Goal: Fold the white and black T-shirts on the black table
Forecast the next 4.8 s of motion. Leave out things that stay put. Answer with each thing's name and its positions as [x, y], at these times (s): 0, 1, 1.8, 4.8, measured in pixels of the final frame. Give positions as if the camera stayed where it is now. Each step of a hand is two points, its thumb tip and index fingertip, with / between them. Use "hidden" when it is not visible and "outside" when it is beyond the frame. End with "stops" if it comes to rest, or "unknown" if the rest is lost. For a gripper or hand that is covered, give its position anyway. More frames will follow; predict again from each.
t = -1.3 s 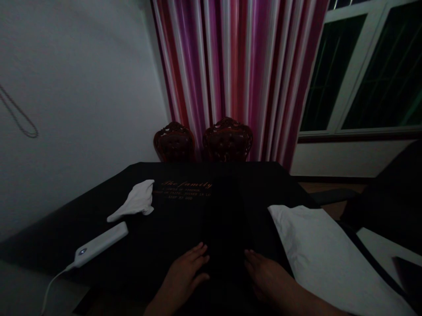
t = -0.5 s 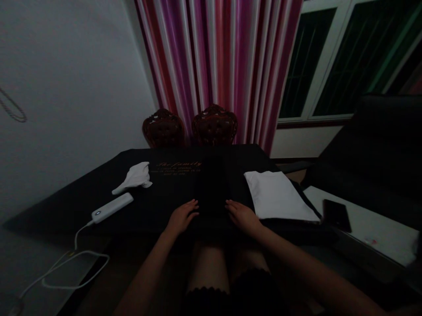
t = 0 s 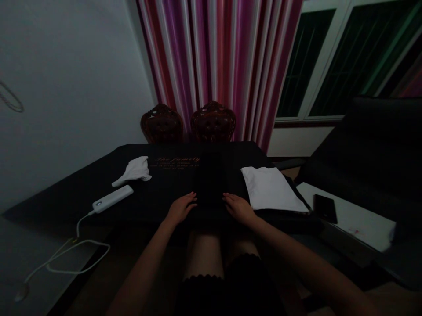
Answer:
plain black T-shirt: [211, 180] [209, 180] [208, 190] [233, 151]
left hand: [196, 204]/[198, 201] [194, 203]/[197, 199] [194, 210]/[194, 209] [220, 149]/[219, 147]
right hand: [227, 206]/[222, 200] [228, 205]/[224, 202] [228, 214]/[225, 212] [243, 144]/[243, 145]

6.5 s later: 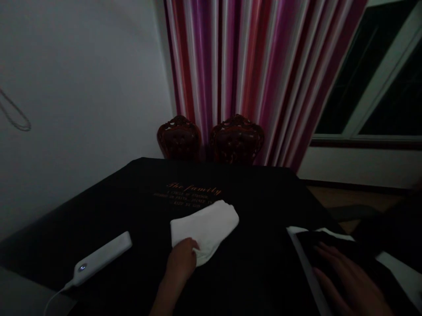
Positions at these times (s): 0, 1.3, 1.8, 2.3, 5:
white T-shirt with small chest logo: [204, 228] [256, 279] hidden [262, 219] [197, 281]
left hand: [188, 247]/[196, 244] [200, 224]/[201, 215] [147, 209]/[153, 200] [159, 110]/[162, 101] [188, 310]/[195, 309]

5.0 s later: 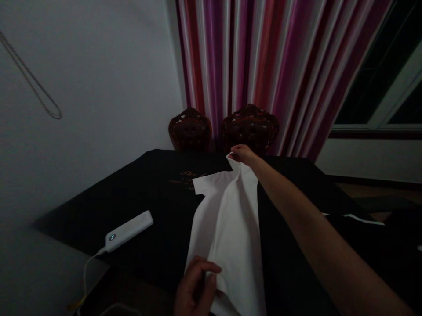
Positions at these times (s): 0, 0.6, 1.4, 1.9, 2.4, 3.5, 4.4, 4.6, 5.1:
white T-shirt with small chest logo: [228, 237] [223, 240] [226, 237] [253, 225] [256, 222] [250, 226] [259, 232] [254, 220] [249, 207]
left hand: [214, 270]/[219, 272] [197, 217]/[196, 218] [197, 248]/[194, 242] [238, 257]/[227, 241] [234, 240]/[233, 239] [220, 241]/[219, 250] [218, 197]/[214, 202] [216, 180]/[213, 181] [218, 178]/[216, 178]
right hand: [230, 150]/[230, 150] [238, 201]/[237, 195] [250, 189]/[251, 181] [263, 178]/[263, 177] [237, 182]/[235, 180] [266, 212]/[273, 214] [278, 219]/[286, 221] [262, 183]/[264, 183] [241, 171]/[237, 170]

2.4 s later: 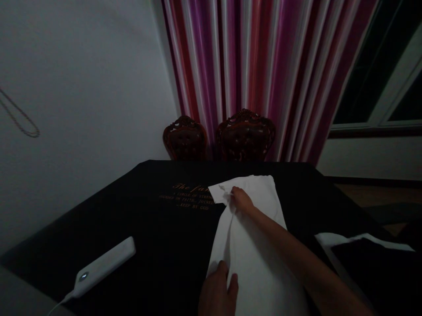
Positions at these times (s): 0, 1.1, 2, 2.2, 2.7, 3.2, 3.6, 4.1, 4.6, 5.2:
white T-shirt with small chest logo: [256, 248] [249, 254] [259, 263] [253, 245] [248, 226] [248, 229] [249, 232] [254, 238] [253, 238] [262, 278]
left hand: [229, 276]/[229, 273] [212, 280]/[210, 292] [209, 219]/[205, 224] [208, 196]/[206, 196] [212, 192]/[210, 192] [208, 190]/[201, 190] [211, 188]/[209, 193] [245, 198]/[244, 190] [227, 215]/[244, 204] [221, 251]/[229, 232]
right hand: [233, 196]/[231, 194] [267, 234]/[275, 237] [280, 247]/[291, 249] [259, 199]/[263, 198] [237, 183]/[233, 182] [233, 182]/[232, 178] [224, 208]/[234, 195] [272, 173]/[268, 179] [247, 207]/[248, 195] [281, 271]/[272, 241]

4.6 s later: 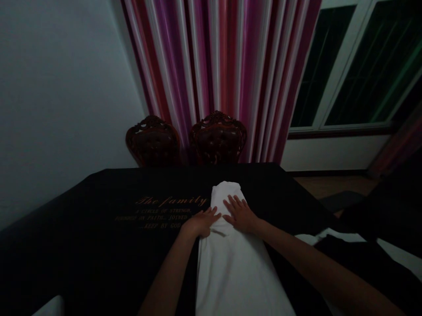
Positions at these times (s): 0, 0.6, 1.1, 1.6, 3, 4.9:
white T-shirt with small chest logo: [233, 255] [246, 313] outside outside outside [295, 248]
plain black T-shirt: [359, 268] [359, 268] [359, 268] [359, 268] [359, 268] [309, 301]
left hand: [203, 233]/[221, 216] [196, 289]/[205, 259] outside outside outside/[386, 213] unknown
right hand: [225, 218]/[225, 203] [265, 298]/[253, 260] outside unknown

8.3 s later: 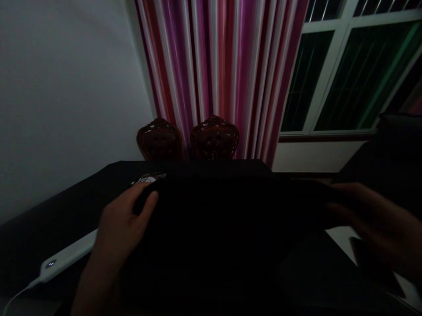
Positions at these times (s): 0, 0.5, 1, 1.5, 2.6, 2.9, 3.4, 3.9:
black WE11DONE T-shirt: [228, 237] [257, 213] [238, 215] [246, 224] [229, 217] [216, 230] [210, 230] [216, 226]
left hand: [157, 193]/[154, 185] [179, 149]/[176, 146] [220, 210]/[217, 199] [236, 224]/[237, 214] [258, 241]/[256, 244] [201, 251]/[201, 251] [193, 261]/[195, 255] [184, 201]/[184, 202]

